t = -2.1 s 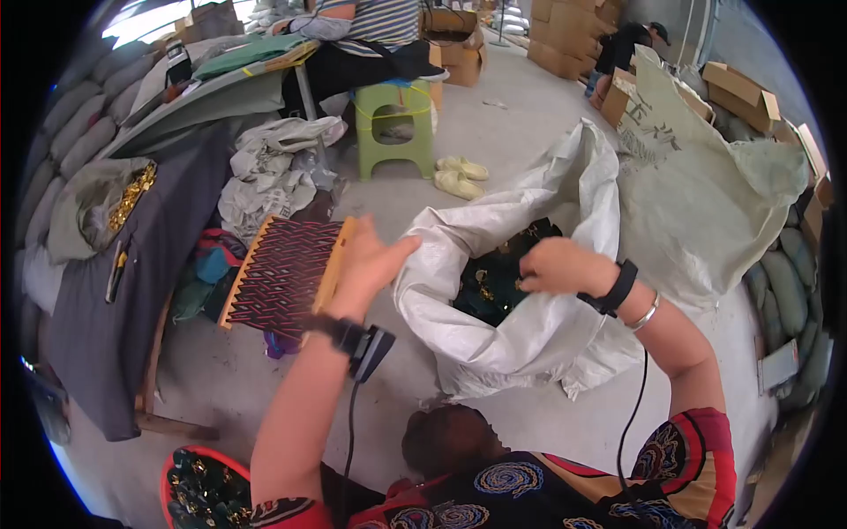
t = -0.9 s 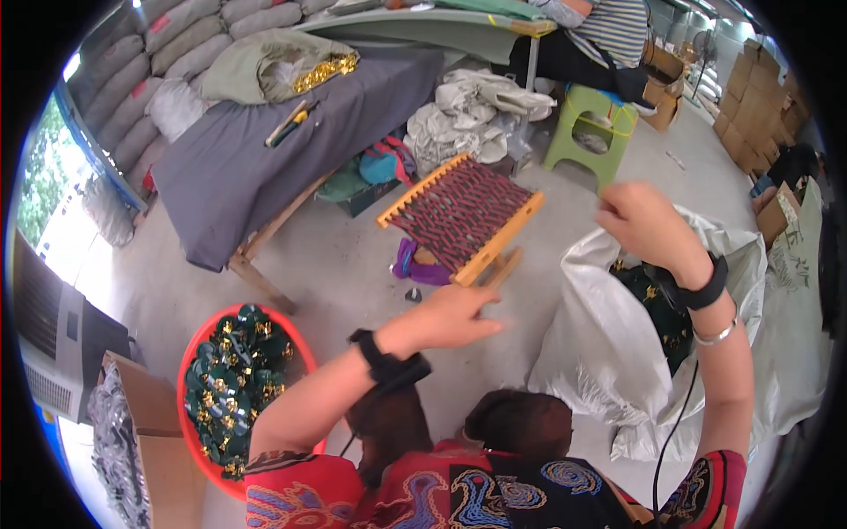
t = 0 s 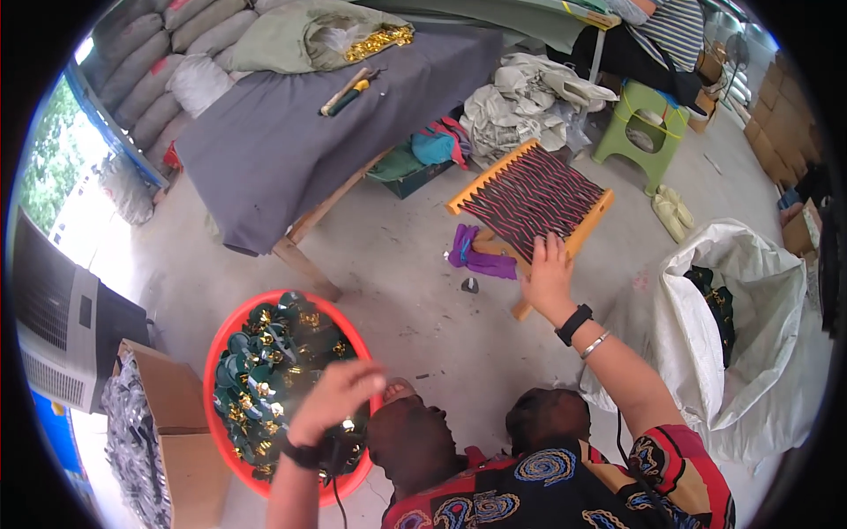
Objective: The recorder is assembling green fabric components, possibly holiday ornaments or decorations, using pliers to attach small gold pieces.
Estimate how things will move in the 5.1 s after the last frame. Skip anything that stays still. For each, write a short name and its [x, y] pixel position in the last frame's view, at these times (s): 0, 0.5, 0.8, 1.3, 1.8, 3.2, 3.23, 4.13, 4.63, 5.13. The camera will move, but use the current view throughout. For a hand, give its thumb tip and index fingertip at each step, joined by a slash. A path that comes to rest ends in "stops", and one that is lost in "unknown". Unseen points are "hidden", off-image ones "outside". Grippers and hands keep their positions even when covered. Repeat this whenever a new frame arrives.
wooden folding stool with woven seat: [529, 212] [538, 213] [535, 217] [546, 245] [455, 286] [487, 243] [491, 242] stops
short wooden stick: [344, 90] [344, 90] [344, 90] [344, 90] [344, 90] [344, 90] [344, 90] [344, 90] [344, 90] [363, 76]
left hand: [382, 381]/[384, 369] [465, 192]/[452, 202] [469, 206]/[463, 214] [533, 187]/[513, 187] [377, 204]/[377, 223] [446, 319]/[443, 303] [454, 318]/[451, 303] [404, 383]/[405, 356] [413, 419]/[408, 393] [391, 405]/[394, 380]
right hand: [526, 274]/[541, 237] [530, 279]/[564, 248] [536, 292]/[564, 253] [569, 201]/[564, 180] [497, 206]/[498, 200] [546, 257]/[545, 259] [552, 256]/[551, 258] [569, 246]/[580, 233] [369, 138]/[380, 118] [324, 112]/[343, 95]

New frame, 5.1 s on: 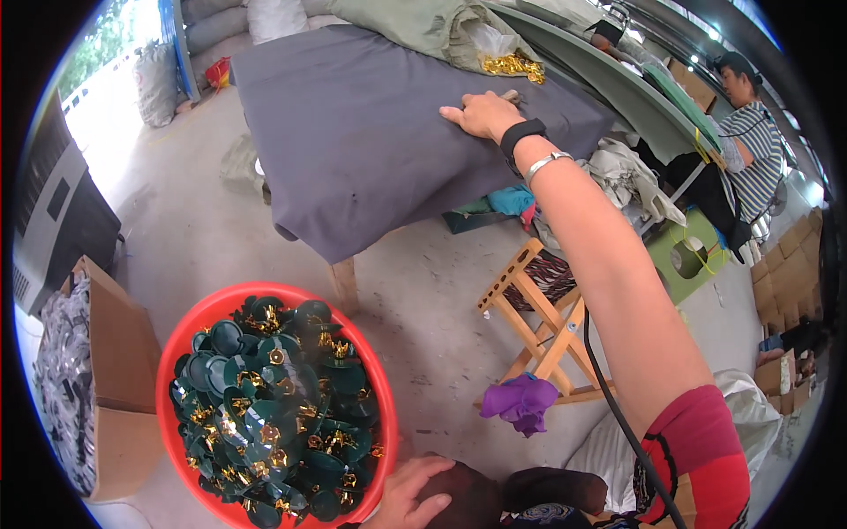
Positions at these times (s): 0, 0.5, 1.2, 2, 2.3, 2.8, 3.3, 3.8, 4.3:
pliers with yellow and green handles: [497, 116] [491, 117] [515, 444] [532, 446] [470, 455] [475, 447] [462, 442] [464, 460] [541, 475]
short wooden stick: [508, 97] [503, 109] [539, 459] [568, 437] [578, 452] [499, 263] [392, 142] [387, 134] [387, 134]
left hand: [451, 497]/[451, 466] [438, 493]/[441, 466] [497, 422]/[515, 402] [557, 446]/[558, 435] [481, 437]/[493, 431] [493, 445]/[499, 438] [481, 435]/[492, 433] [478, 444]/[492, 431] [527, 458]/[524, 454]
right hand: [446, 111]/[469, 102] [487, 140]/[495, 136] [541, 488]/[536, 435] [545, 466]/[539, 445] [581, 444]/[571, 430] [507, 279]/[494, 245] [384, 148]/[377, 125] [467, 494]/[469, 442] [542, 503]/[581, 440]

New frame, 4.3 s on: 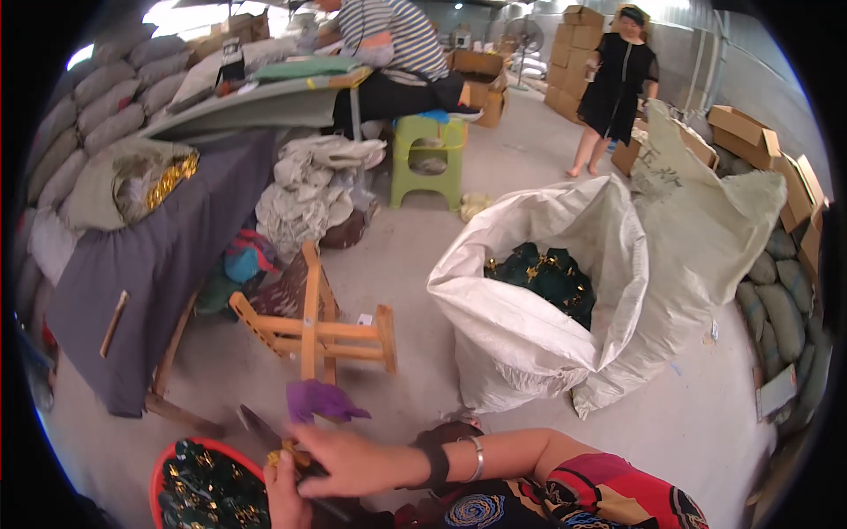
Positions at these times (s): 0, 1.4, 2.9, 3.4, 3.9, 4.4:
pliers with yellow and green handles: [291, 458] [269, 455] [251, 470] stops
left hand: [279, 451]/[296, 448] [247, 437]/[268, 442] [228, 458]/[257, 452] [226, 465]/[254, 457] [230, 458]/[260, 452] [228, 458]/[258, 450]
right hand: [311, 478]/[291, 416] [419, 322]/[416, 302] [331, 308]/[325, 285] [379, 302]/[381, 300] [426, 299]/[428, 280] [417, 310]/[413, 289]

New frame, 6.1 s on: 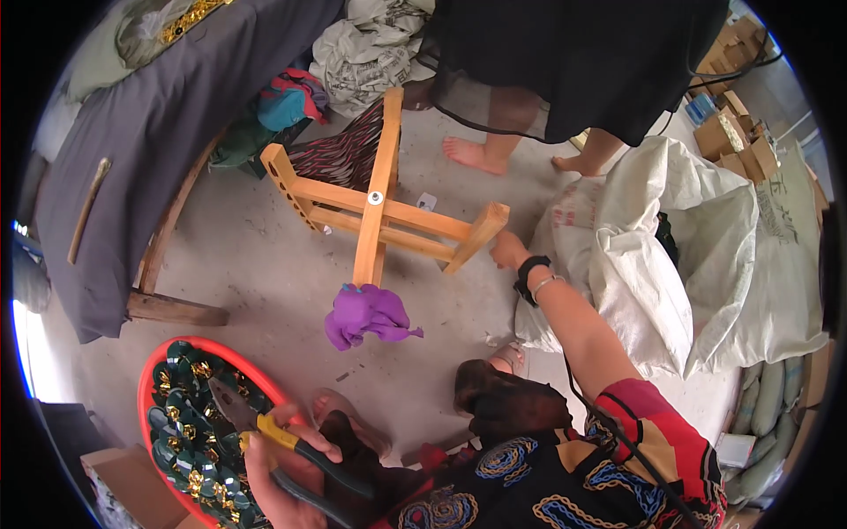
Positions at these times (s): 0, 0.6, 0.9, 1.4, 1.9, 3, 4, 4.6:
wooden folding stool with woven seat: [376, 202] [376, 202] [376, 202] [376, 202] [376, 202] [376, 202] [378, 201] [366, 222]
pliers with yellow and green handles: [271, 436] [271, 420] [271, 416] [273, 406] [280, 417] [275, 431] [277, 431] [289, 400]
left hand: [249, 433]/[293, 410] [250, 421]/[303, 401] [247, 417]/[302, 398] [249, 408]/[302, 389] [253, 414]/[299, 394] [245, 418]/[286, 403] [250, 419]/[293, 402] [265, 385]/[296, 361]
right hand: [497, 253]/[491, 226] [494, 270]/[491, 248] [498, 264]/[497, 247] [492, 283]/[494, 258] [489, 310]/[488, 287] [465, 364]/[452, 342] [465, 237]/[491, 224] [445, 297]/[449, 298]

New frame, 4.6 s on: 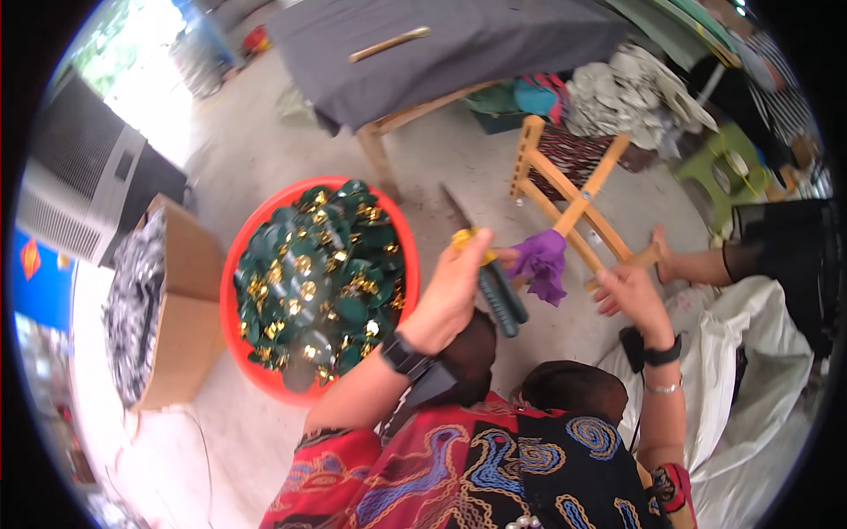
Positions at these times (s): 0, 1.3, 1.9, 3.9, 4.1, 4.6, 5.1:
pliers with yellow and green handles: [476, 254] [580, 262] [518, 305] [594, 257] [578, 263] [651, 260] [643, 246]
short wooden stick: [390, 44] [407, 50] [537, 242] [594, 231] [591, 230] [577, 233] [578, 233]
left hand: [482, 227]/[498, 238] [380, 61]/[376, 66] [540, 260]/[530, 250] [553, 256]/[561, 239] [561, 257]/[569, 240] stops
right hand: [599, 275]/[595, 284] [551, 273]/[561, 258] [524, 303]/[526, 290] [582, 261]/[586, 231] [571, 264]/[576, 236] [618, 277]/[629, 255] [639, 308]/[650, 247]

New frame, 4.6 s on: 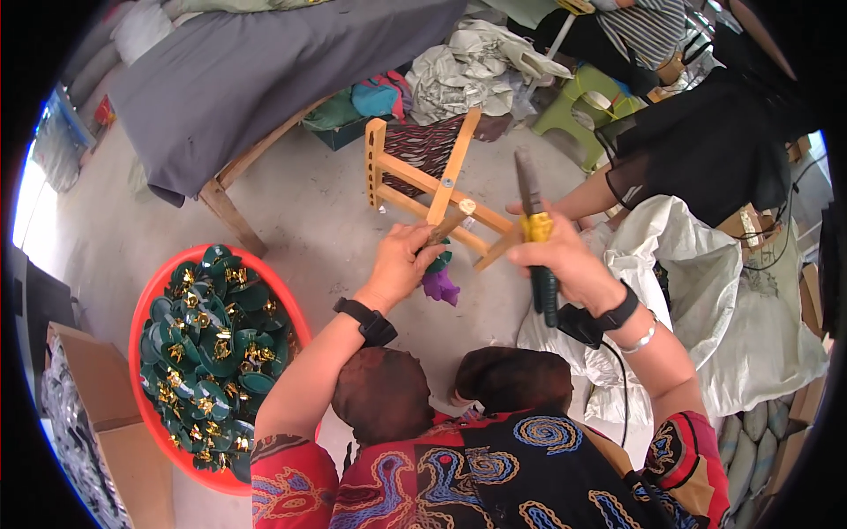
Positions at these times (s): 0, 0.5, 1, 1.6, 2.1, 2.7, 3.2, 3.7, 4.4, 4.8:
pliers with yellow and green handles: [536, 229] [524, 218] [512, 232] [528, 270] [560, 225] [451, 236] [469, 272] [525, 248] [500, 216] [467, 233]
short wooden stick: [447, 225] [449, 224] [444, 230] [664, 144] [447, 109] [414, 258] [459, 250] [490, 236] [456, 223] [458, 206]
green oval ornament piece with gold fitting: [439, 258] [440, 258] [438, 265] [651, 246] hidden hidden hidden hidden hidden hidden
green oval ornament piece with gold fitting: hidden hidden hidden [366, 322] [366, 322] [366, 322] [360, 328] [355, 273] [445, 247] [445, 247]
left hand: [438, 250]/[437, 234] [440, 248]/[440, 232] [440, 256]/[439, 239] [663, 216]/[653, 210] [461, 174]/[448, 176] [411, 293]/[410, 295] [358, 329]/[356, 323] [355, 275]/[351, 272] [437, 245]/[439, 203] [439, 247]/[441, 208]
right hand: [507, 259]/[510, 231] [539, 281]/[531, 217] [562, 272]/[537, 210] [510, 278]/[510, 282] [546, 269]/[534, 244] [437, 279]/[424, 245] [458, 290]/[454, 264] [498, 263]/[501, 233] [469, 243]/[471, 221] [452, 248]/[451, 219]

